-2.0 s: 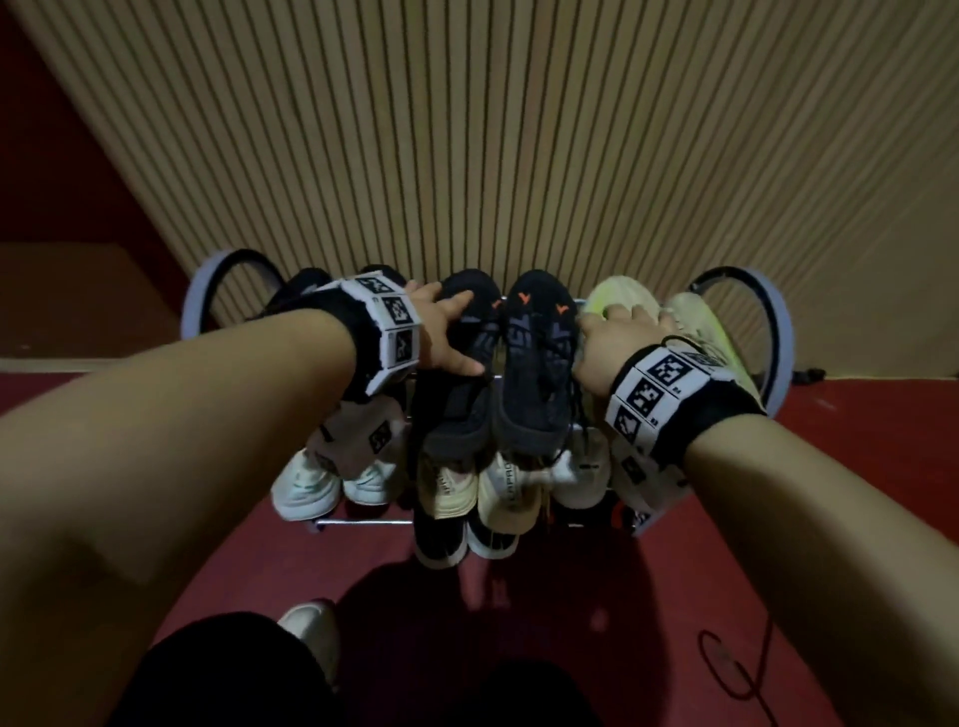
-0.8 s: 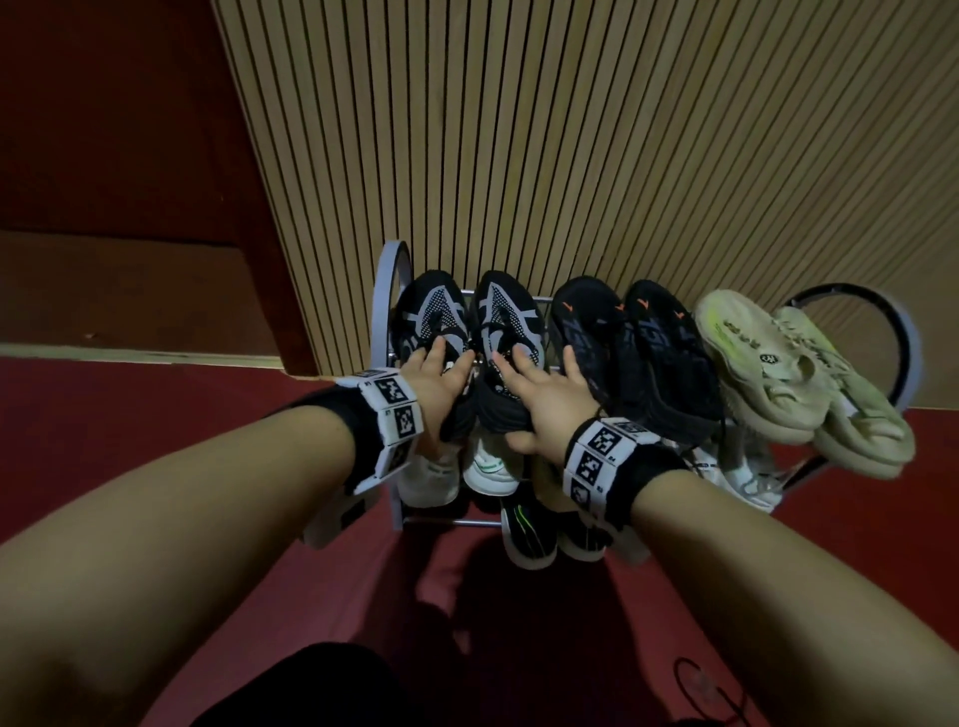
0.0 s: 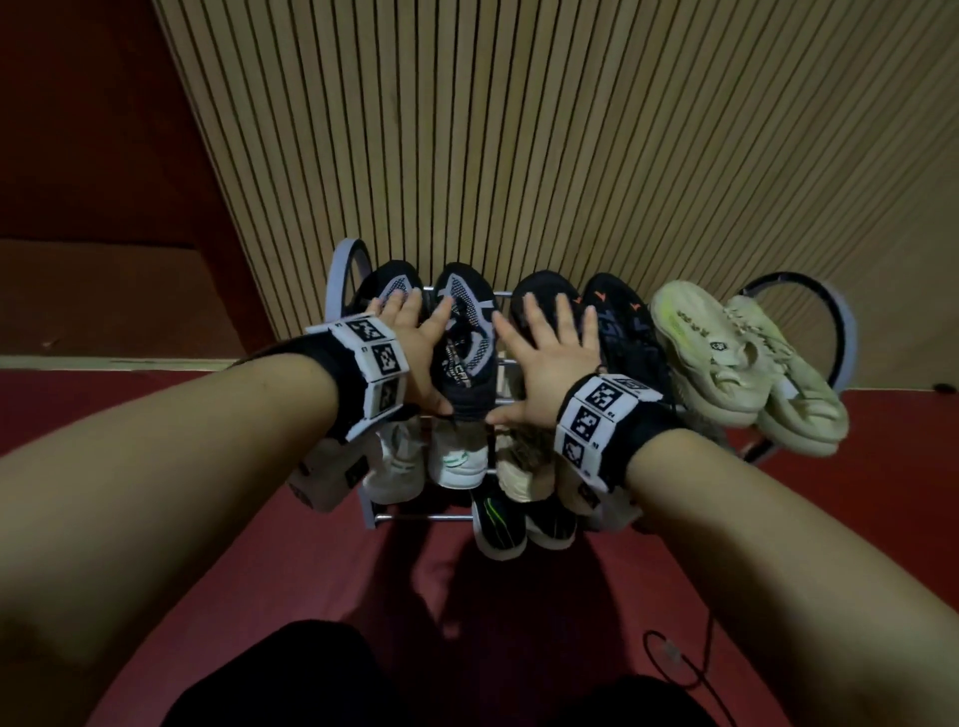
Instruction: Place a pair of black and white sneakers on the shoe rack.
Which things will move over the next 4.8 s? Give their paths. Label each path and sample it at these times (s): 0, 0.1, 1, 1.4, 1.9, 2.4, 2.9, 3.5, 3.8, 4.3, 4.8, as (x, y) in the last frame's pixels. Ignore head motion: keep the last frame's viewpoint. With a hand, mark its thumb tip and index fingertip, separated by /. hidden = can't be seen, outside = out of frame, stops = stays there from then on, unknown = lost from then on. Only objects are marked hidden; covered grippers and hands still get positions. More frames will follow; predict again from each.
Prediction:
black sneaker with orange marks: (542, 300) (542, 300) (550, 332) (538, 332) (537, 327) (543, 338) stops
beige sneaker with lime accent: (710, 352) (710, 352) (710, 352) (710, 352) (710, 352) (710, 352) (705, 338) (696, 338) (691, 333) (690, 334) (700, 355)
beige sneaker with lime accent: (790, 378) (790, 378) (790, 378) (790, 378) (790, 378) (790, 378) (792, 357) (775, 339) (763, 335) (762, 337) (768, 356)
left hand: (450, 408)/(445, 292) (489, 409)/(483, 295) (560, 444)/(576, 345) (546, 409)/(553, 348) (565, 406)/(559, 344) (694, 418)/(696, 323) (737, 420)/(750, 352) (721, 410)/(730, 354) (750, 435)/(728, 351) (748, 436)/(723, 354) (704, 437)/(694, 353)
right hand: (485, 416)/(495, 308) (528, 414)/(553, 305) (600, 426)/(612, 345) (587, 426)/(600, 354) (592, 421)/(593, 346) (742, 441)/(789, 350) (771, 445)/(763, 377) (755, 428)/(754, 368) (746, 430)/(745, 365) (747, 434)/(753, 353) (726, 444)/(767, 360)

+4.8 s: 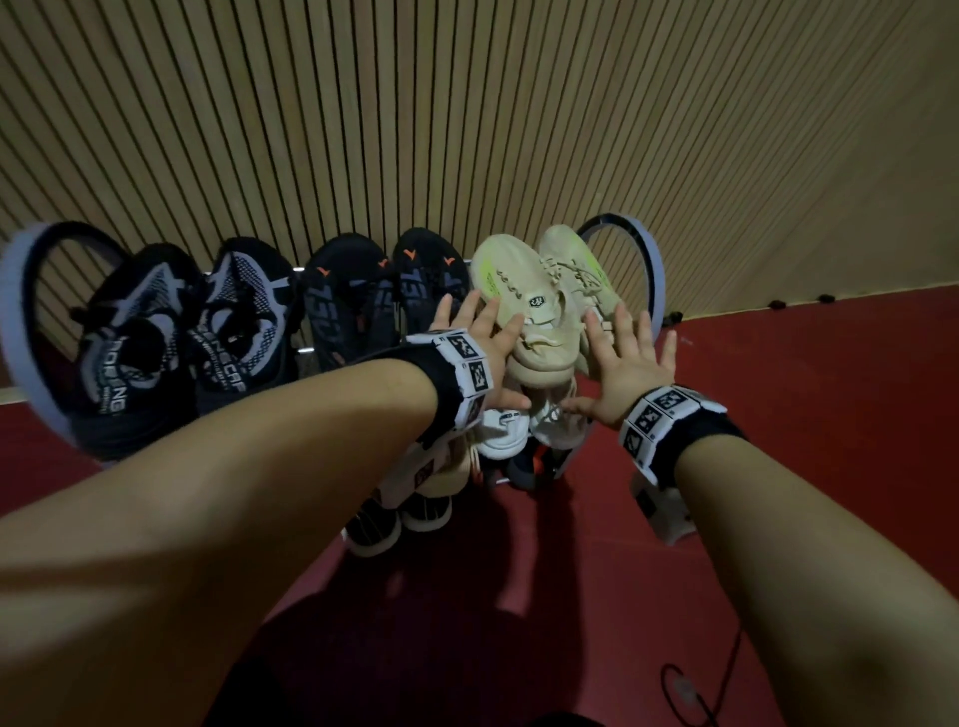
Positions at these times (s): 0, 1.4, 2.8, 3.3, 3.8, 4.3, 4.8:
left hand: (529, 400)/(517, 311) (223, 514)/(225, 457) (367, 504)/(344, 411) (390, 486)/(372, 426) (391, 484)/(373, 428) (486, 497)/(481, 424) (509, 475)/(511, 419)
right hand: (559, 401)/(589, 308) (278, 511)/(291, 434) (424, 504)/(432, 418) (434, 479)/(434, 422) (433, 479)/(438, 422) (520, 470)/(553, 423) (541, 460)/(559, 418)

